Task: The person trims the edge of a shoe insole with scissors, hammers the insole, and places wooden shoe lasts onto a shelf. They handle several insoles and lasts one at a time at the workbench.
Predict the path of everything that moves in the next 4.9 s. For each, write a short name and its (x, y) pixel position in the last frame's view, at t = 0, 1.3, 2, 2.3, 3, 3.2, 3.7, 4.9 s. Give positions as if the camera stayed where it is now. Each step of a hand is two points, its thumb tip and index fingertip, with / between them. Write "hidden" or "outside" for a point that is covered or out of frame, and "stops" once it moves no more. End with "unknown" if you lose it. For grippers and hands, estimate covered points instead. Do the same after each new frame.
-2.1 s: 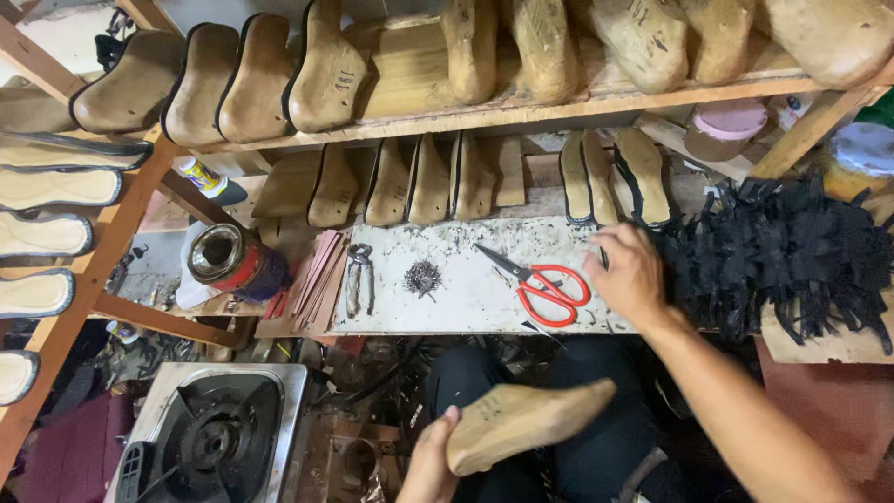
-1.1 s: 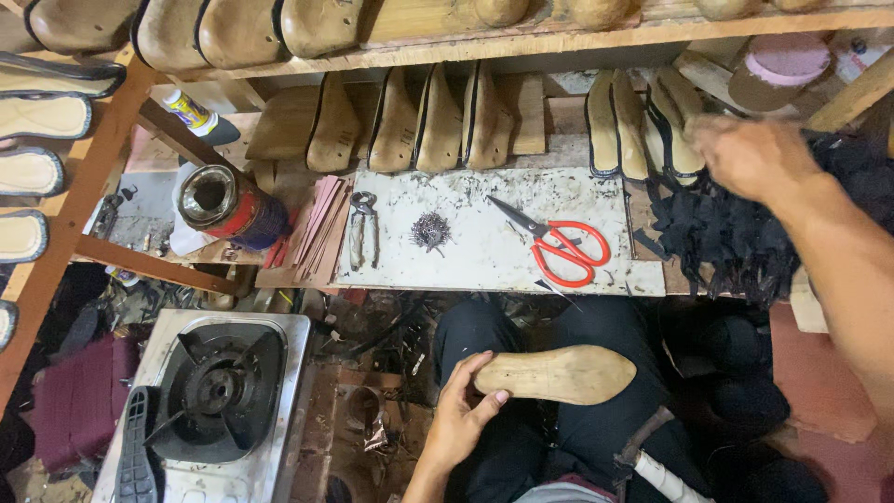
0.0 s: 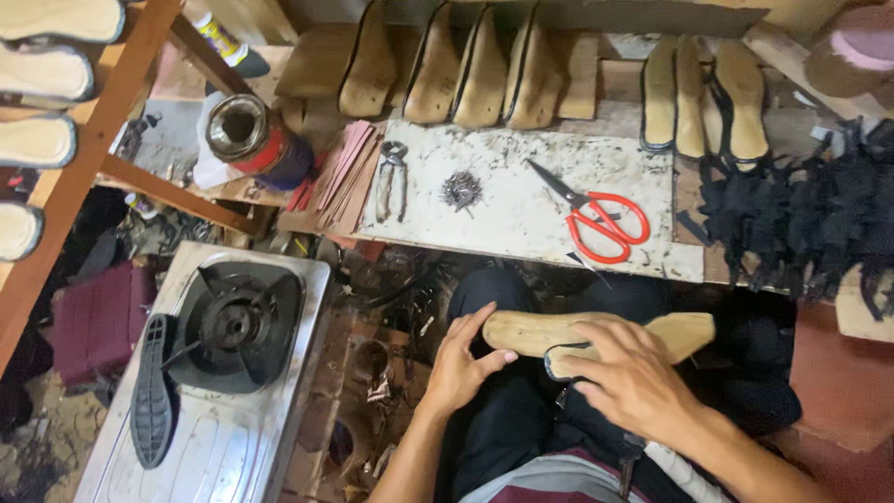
wooden shoe last: (538, 334) (587, 324) (558, 338) (552, 345) (552, 334) (552, 316) (558, 328) (555, 323)
tan insole with black edge: (636, 344) (584, 332) (569, 363) (563, 370) (570, 357) (571, 333) (558, 326) (554, 323)
left hand: (512, 359)/(492, 305) (518, 341)/(500, 302) (483, 361)/(478, 335) (473, 370)/(470, 342) (486, 358)/(481, 332) (497, 333)/(489, 316) (505, 315)/(497, 302) (510, 313)/(501, 297)
right hand: (582, 387)/(564, 359) (533, 350)/(524, 327) (644, 371)/(646, 331) (634, 372)/(640, 336) (641, 354)/(642, 331) (643, 318)/(657, 289) (495, 216)/(499, 204) (473, 177)/(476, 169)

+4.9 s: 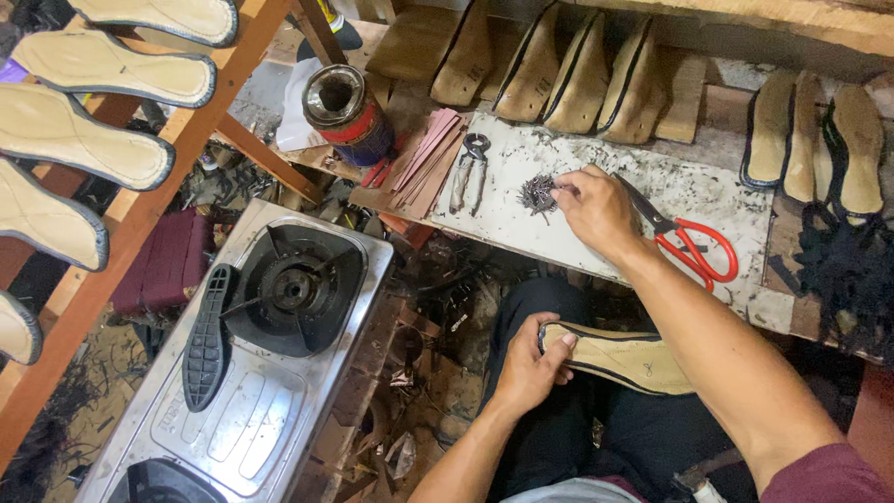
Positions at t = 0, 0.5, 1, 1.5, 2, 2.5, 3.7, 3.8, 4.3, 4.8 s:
wooden shoe last: (615, 358) (616, 358) (619, 356) (616, 356) (614, 353) (630, 364) (639, 369) (638, 367) (630, 359) (633, 357)
tan insole with black edge: (619, 359) (620, 359) (623, 359) (620, 358) (618, 356) (647, 361) (666, 359) (666, 359) (633, 359) (637, 357)
hammer with white-wrapped handle: (707, 488) (707, 488) (707, 488) (707, 488) (707, 488) (707, 488) (707, 488) (707, 488) outside (623, 403)
small metal nail: hidden (571, 176) (573, 185) (579, 170) (573, 183) (544, 320) (541, 340) (542, 336) hidden hidden
right hand: (555, 193)/(558, 185) (565, 178)/(562, 178) (573, 190)/(572, 180) (579, 173)/(579, 165) (574, 190)/(576, 182) (556, 327)/(553, 314) (543, 338)/(549, 331) (548, 335)/(552, 332) outside/(697, 475) (622, 435)/(625, 393)

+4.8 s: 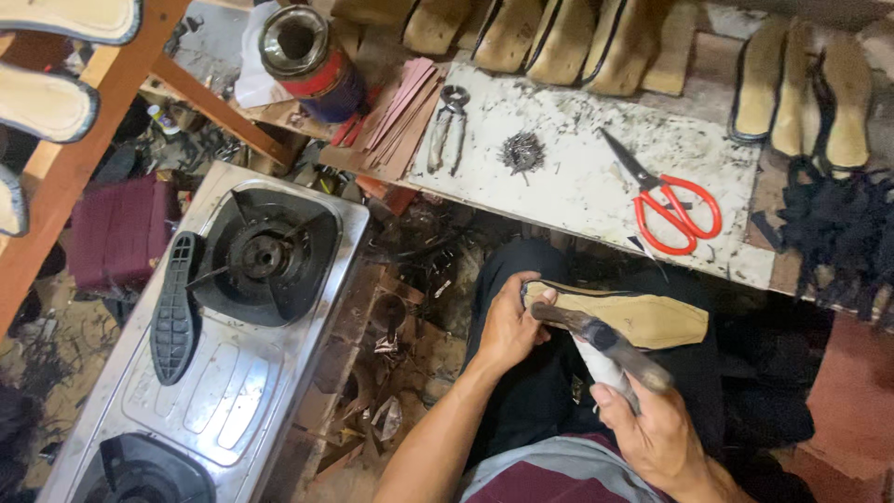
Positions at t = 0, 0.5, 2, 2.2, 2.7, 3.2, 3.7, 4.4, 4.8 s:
wooden shoe last: (615, 316) (621, 315) (655, 352) (639, 366) (611, 398) (592, 381) (596, 381) (575, 367) (572, 360)
tan insole with black edge: (619, 316) (631, 314) (670, 372) (659, 383) (614, 399) (594, 387) (598, 385) (578, 367) (574, 360)
hammer with white-wrapped handle: (603, 361) (625, 357) (686, 458) stops
left hand: (548, 297)/(537, 279) (544, 299)/(538, 279) (575, 377)/(565, 349) (587, 409)/(580, 365) (618, 388)/(620, 352) (598, 360)/(594, 332) (603, 360)/(597, 330) (570, 317)/(572, 304) (566, 312)/(570, 301)
right hand: (602, 390)/(606, 350) (613, 384)/(609, 344) (708, 385)/(727, 351) (670, 394)/(691, 355) (616, 408)/(643, 346) (607, 381)/(615, 337) (610, 377)/(618, 337) (587, 221)/(587, 206) (541, 169)/(543, 153)

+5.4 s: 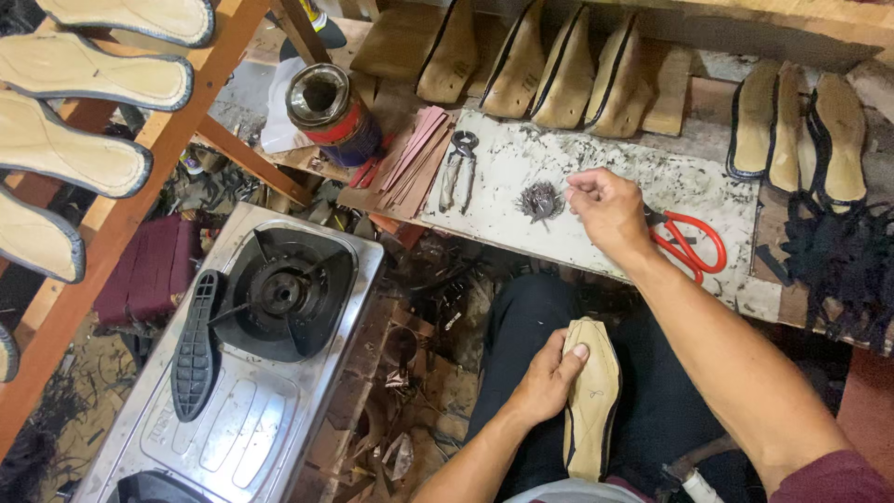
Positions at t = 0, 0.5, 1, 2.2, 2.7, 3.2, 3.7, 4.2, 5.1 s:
wooden shoe last: (590, 397) (604, 402) (630, 422) (620, 417) (620, 421) (621, 418) (619, 415) (634, 412) (544, 421)
tan insole with black edge: (591, 397) (606, 402) (634, 423) (623, 418) (623, 422) (624, 419) (622, 416) (646, 401) (547, 337)
hammer with white-wrapped handle: (697, 483) (697, 483) (697, 483) outside (753, 478) (795, 484) (726, 446) outside outside
small metal nail: (566, 187) (613, 251) (677, 372) (647, 377) (650, 378) hidden hidden hidden hidden
left hand: (583, 347)/(585, 337) (611, 353)/(606, 338) (664, 378)/(660, 362) (645, 383)/(644, 378) (645, 385)/(643, 378) (657, 402)/(644, 370) (653, 399)/(636, 360) (674, 432)/(653, 359) (542, 365)/(543, 346)
right hand: (567, 193)/(569, 184) (617, 262)/(616, 250) (682, 383)/(682, 371) outside/(696, 463) (713, 485)/(714, 469) (744, 487)/(726, 478) (686, 452)/(686, 443) outside/(721, 483) (683, 266)/(686, 221)

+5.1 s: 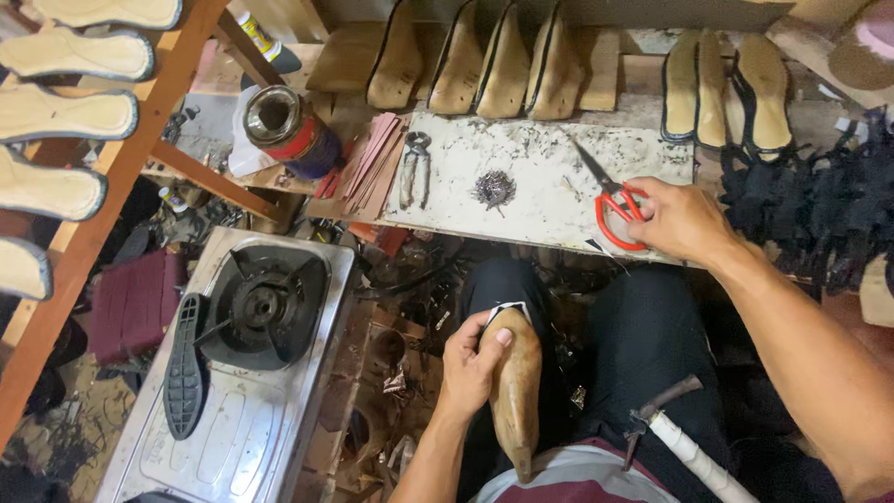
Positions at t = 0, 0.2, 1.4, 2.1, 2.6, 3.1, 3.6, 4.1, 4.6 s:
wooden shoe last: (514, 387) (507, 391) (533, 432) (544, 433) (587, 424) (477, 342) (449, 352) (422, 384) (422, 379)
tan insole with black edge: (508, 307) (488, 305) (517, 346) (539, 357) (595, 344) (514, 314) (484, 320) (452, 344) (452, 339)
red-handled scissors: (613, 198) (618, 230) (589, 417) (600, 412) (628, 342) (609, 368) (588, 401) (601, 432) (597, 430)
left hand: (506, 333)/(508, 317) (481, 328)/(487, 317) (504, 371)/(512, 355) (522, 379)/(532, 360) (547, 356)/(567, 319) (549, 375)/(544, 342) (519, 380)/(506, 337) (511, 420)/(498, 377) (506, 413)/(494, 369)
right hand: (634, 226)/(632, 183) (627, 286)/(624, 257) (588, 437)/(595, 411) (597, 421)/(617, 416) (609, 374)/(601, 351) (573, 388)/(569, 381) (578, 424)/(591, 389) (598, 451)/(610, 431) (586, 453)/(589, 416)

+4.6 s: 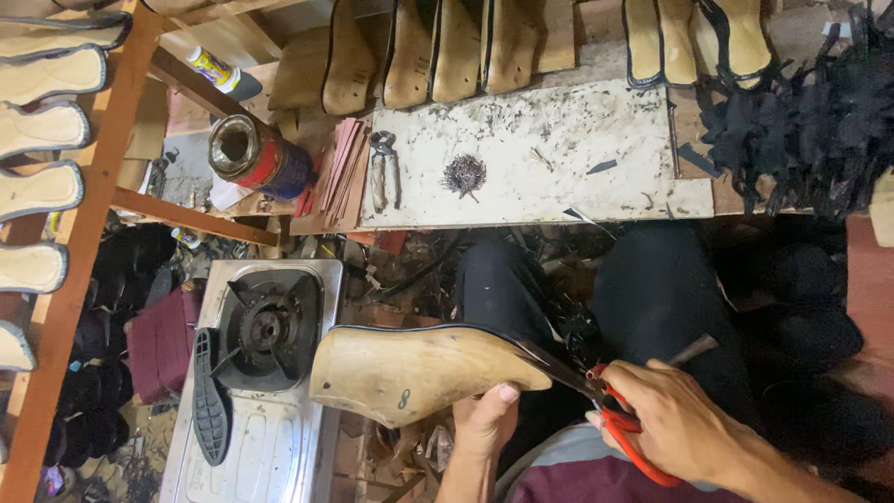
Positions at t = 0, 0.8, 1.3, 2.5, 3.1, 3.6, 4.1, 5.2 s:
wooden shoe last: (423, 372) (434, 347) (446, 356) (519, 307) outside outside outside outside
tan insole with black edge: (447, 327) (458, 310) (453, 317) (507, 292) outside outside outside outside
red-handled scissors: (601, 397) (581, 381) (613, 361) (622, 160) stops
left hand: (510, 392)/(496, 350) (499, 365)/(494, 326) (533, 385)/(521, 351) (499, 302)/(480, 256) (531, 303)/(525, 286) (525, 301)/(522, 289) (528, 300)/(525, 285) (551, 288)/(569, 268)
right hand: (594, 421)/(592, 383) (571, 404)/(583, 369) (589, 382)/(607, 366) (566, 353)/(545, 269) outside outside outside (631, 260)/(527, 265)

